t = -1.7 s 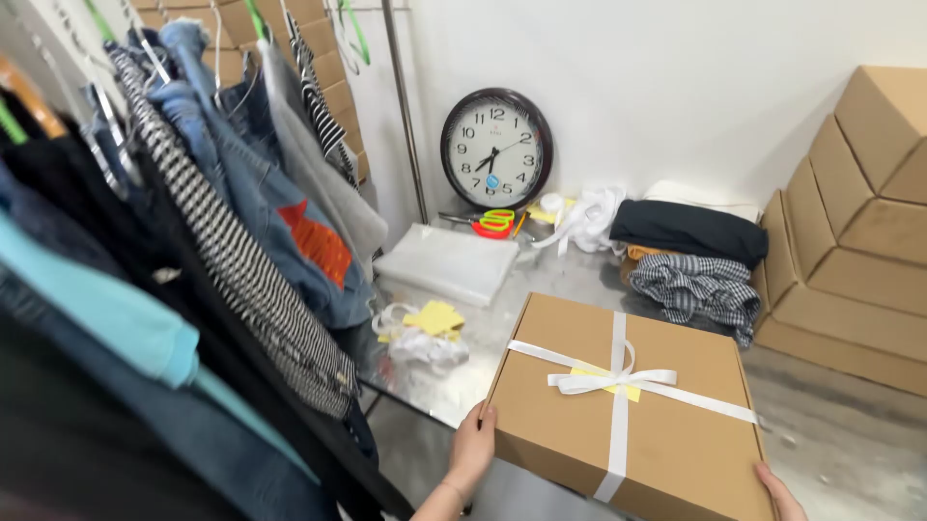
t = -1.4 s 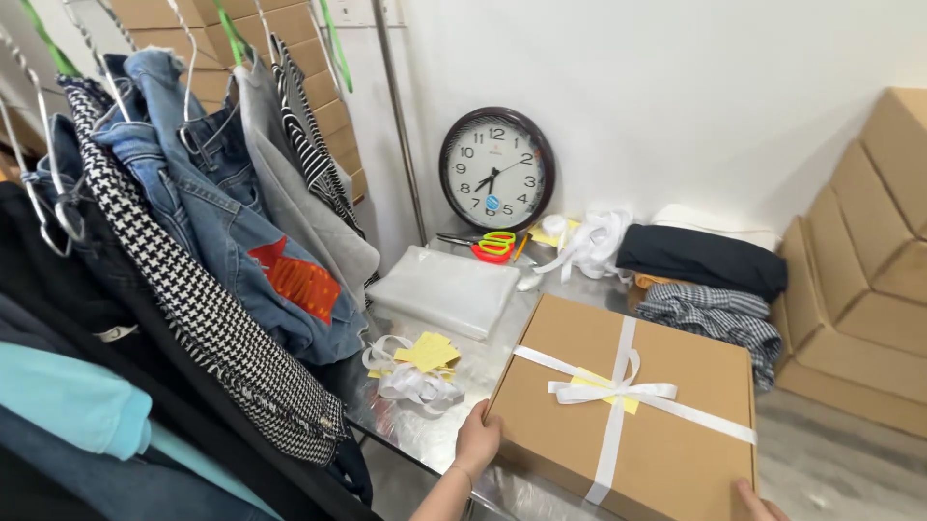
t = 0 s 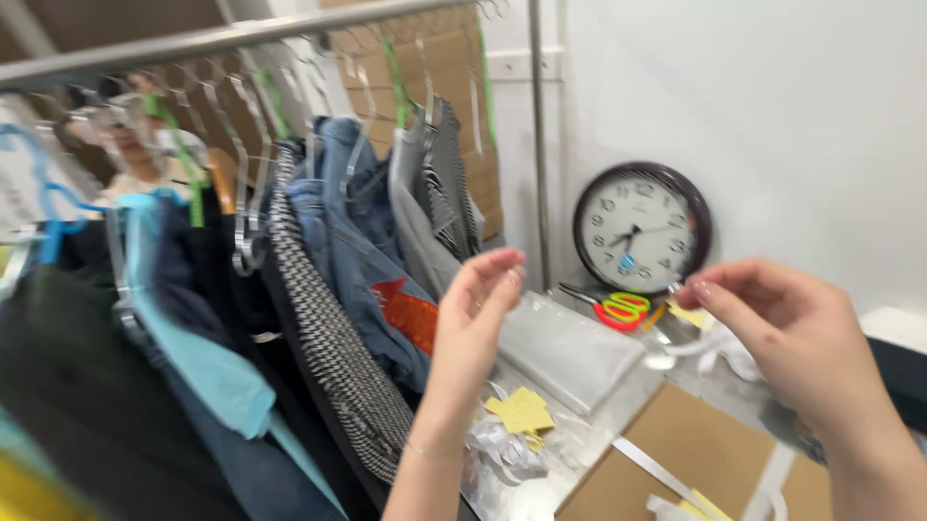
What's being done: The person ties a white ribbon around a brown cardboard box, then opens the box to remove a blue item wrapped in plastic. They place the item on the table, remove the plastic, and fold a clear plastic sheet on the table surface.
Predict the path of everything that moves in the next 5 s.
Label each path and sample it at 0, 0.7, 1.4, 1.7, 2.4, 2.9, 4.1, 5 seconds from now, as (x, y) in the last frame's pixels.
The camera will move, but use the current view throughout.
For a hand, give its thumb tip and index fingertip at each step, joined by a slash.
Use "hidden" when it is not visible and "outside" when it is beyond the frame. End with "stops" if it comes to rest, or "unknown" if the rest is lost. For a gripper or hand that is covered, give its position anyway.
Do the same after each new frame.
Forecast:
white ribbon: (731, 504) outside outside outside outside outside (791, 509) outside
yellow paper note: (705, 507) (705, 507) outside (723, 472) (540, 397) (539, 405) stops
left hand: (516, 276)/(516, 255) (715, 500)/(721, 503) outside/(721, 505) (714, 475)/(712, 468) (555, 422)/(557, 414) (702, 480)/(708, 486) (698, 289)/(702, 283) (724, 489)/(731, 482)
right hand: (699, 286)/(694, 294) outside outside outside (829, 499)/(827, 501) (771, 509)/outside (775, 303)/(772, 313) (778, 517)/outside

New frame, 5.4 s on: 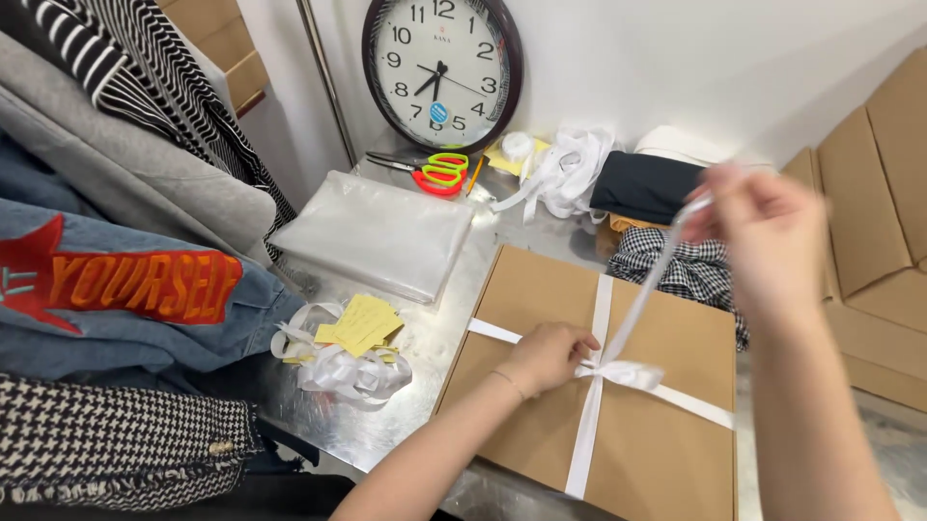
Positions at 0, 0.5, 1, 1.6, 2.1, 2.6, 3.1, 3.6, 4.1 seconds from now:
white ribbon: (603, 365) (608, 368) (605, 378) (597, 381) (592, 379) (589, 376) (598, 378) (611, 396) (608, 400)
left hand: (580, 354)/(594, 349) (600, 373)/(595, 369) (586, 378)/(581, 374) (585, 367)/(588, 377) (579, 367)/(583, 371) (585, 370)/(582, 362) (586, 369)/(585, 364) (609, 393)/(606, 388) (602, 399)/(598, 389)
right hand: (718, 161)/(703, 190) (616, 352)/(626, 328) (677, 397)/(683, 384) (590, 395)/(591, 394) (595, 381)/(593, 380) (587, 383)/(592, 383) (603, 391)/(608, 390) (614, 404)/(620, 402) (611, 404)/(616, 403)

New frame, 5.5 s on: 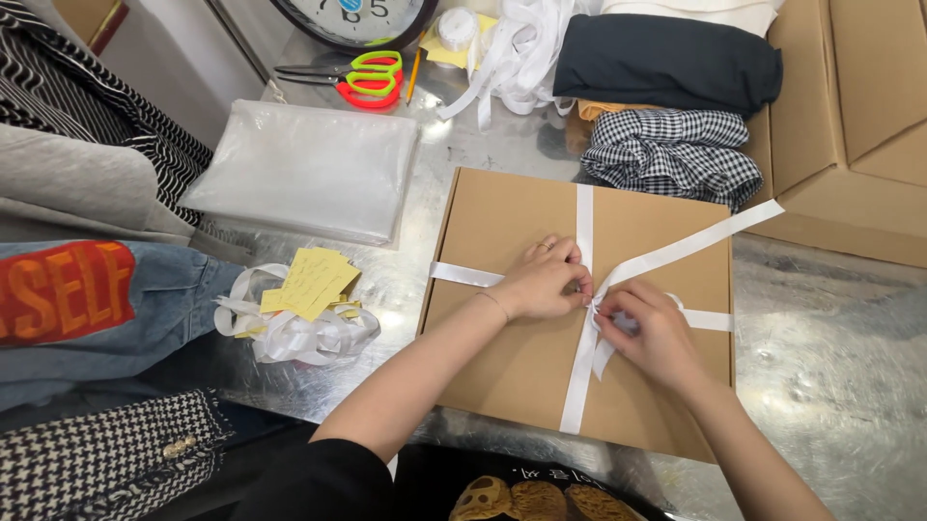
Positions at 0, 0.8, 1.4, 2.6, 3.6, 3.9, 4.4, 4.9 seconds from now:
white ribbon: (595, 304) (596, 304) (591, 297) (589, 296) (599, 289) (581, 311) (563, 300) (562, 285)
left hand: (588, 303)/(578, 297) (593, 299)/(588, 294) (583, 294)/(576, 293) (575, 296)/(566, 294) (591, 295)/(587, 288) (540, 249)/(549, 245) (537, 314)/(541, 315) (414, 244)/(447, 226)
right hand: (597, 320)/(603, 314) (601, 315)/(605, 314) (597, 306)/(598, 303) (595, 309)/(597, 309) (610, 299)/(606, 300) (594, 325)/(608, 353) (562, 360)/(556, 344) (596, 308)/(606, 275)

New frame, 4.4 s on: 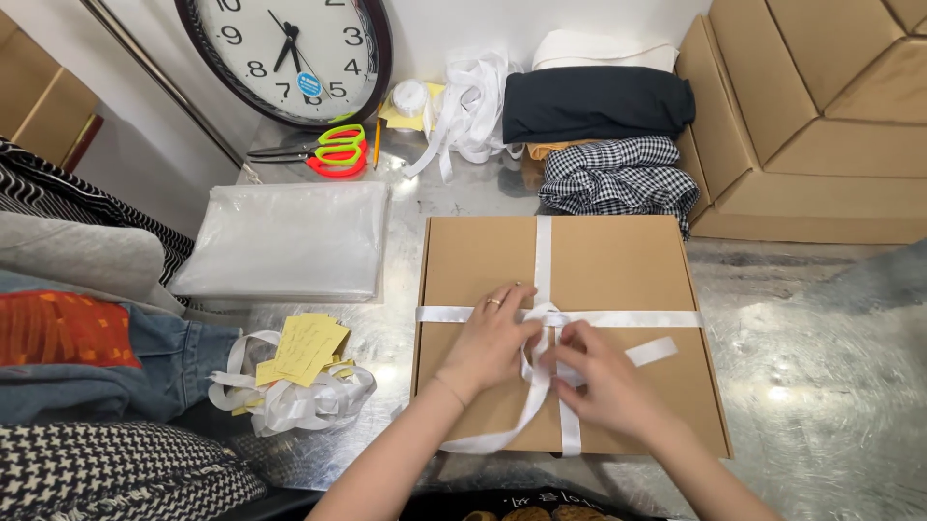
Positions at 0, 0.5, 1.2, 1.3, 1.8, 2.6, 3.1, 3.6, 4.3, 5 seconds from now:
white ribbon: (546, 326) (542, 312) (523, 316) (509, 316) (579, 321) (616, 189) (871, 99) outside (907, 195) (754, 241)
left hand: (524, 343)/(528, 343) (398, 295)/(427, 273) (488, 195)/(493, 201) (437, 172)/(434, 172) (461, 285)/(467, 262) (605, 149)/(616, 176) (682, 224)/(715, 268) (799, 213)/(768, 257) (758, 204)/(748, 244) (760, 143)/(726, 191)
right hand: (555, 383)/(546, 368) (578, 328)/(581, 295) (554, 369)/(572, 352) (535, 370)/(544, 359) (822, 365)/(875, 369) (648, 173)/(636, 200) outside unknown

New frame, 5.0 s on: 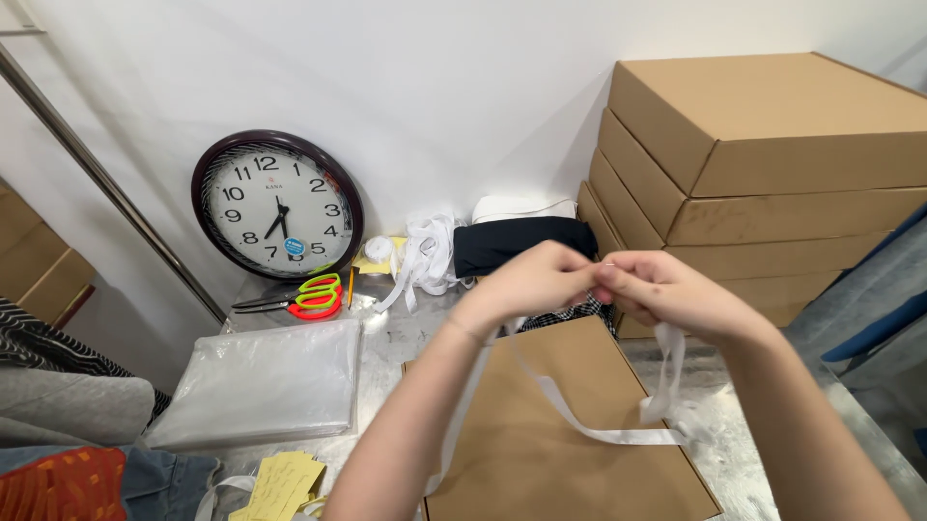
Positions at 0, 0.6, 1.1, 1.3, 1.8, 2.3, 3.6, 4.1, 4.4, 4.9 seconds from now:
brown cardboard box: (550, 434) (550, 434) (550, 434) (550, 434) (550, 434) (550, 434) (550, 434) (545, 440) (536, 449) (520, 482)
white ribbon: (608, 333) (539, 297) (430, 361) (455, 363) (452, 338) (460, 348) (430, 280) stops
left hand: (599, 269)/(591, 301) (540, 335)/(542, 340) (435, 281)/(442, 284) (483, 299)/(473, 319) (396, 384)/(397, 392) (459, 322)/(456, 294) (402, 397)/(399, 392) outside outside outside
right hand: (606, 263)/(604, 297) (588, 152)/(576, 184) (506, 346)/(509, 331) (452, 383)/(447, 328) (468, 314)/(477, 332) (417, 311)/(427, 316) (629, 397)/(648, 372) (682, 447)/(668, 462) (688, 463)/(647, 478) (698, 502)/(660, 504)

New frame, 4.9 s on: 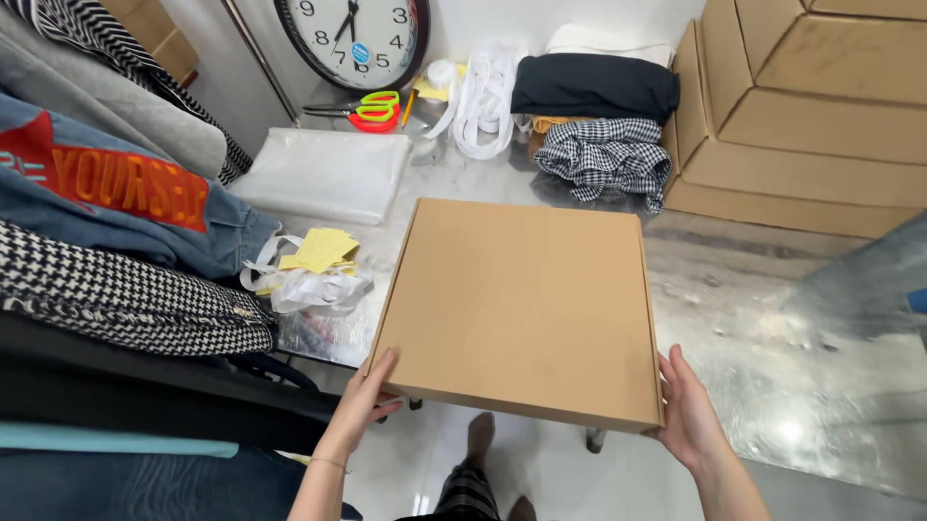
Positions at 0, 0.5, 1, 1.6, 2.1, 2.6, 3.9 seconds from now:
brown cardboard box: (521, 311) (498, 332) (513, 367) (538, 338) (555, 365) (530, 324) (508, 284)
left hand: (392, 351)/(392, 346) (426, 388)/(387, 400) (426, 419)/(399, 375) (467, 264)/(468, 268) (390, 320)/(381, 319) (373, 389)/(390, 385) (402, 101)/(349, 42)
right hand: (675, 346)/(641, 348) (614, 401)/(601, 403) (691, 370)/(711, 365) (707, 334)/(702, 341) (727, 422)/(719, 421) (665, 420)/(660, 419) (626, 367)/(630, 347)

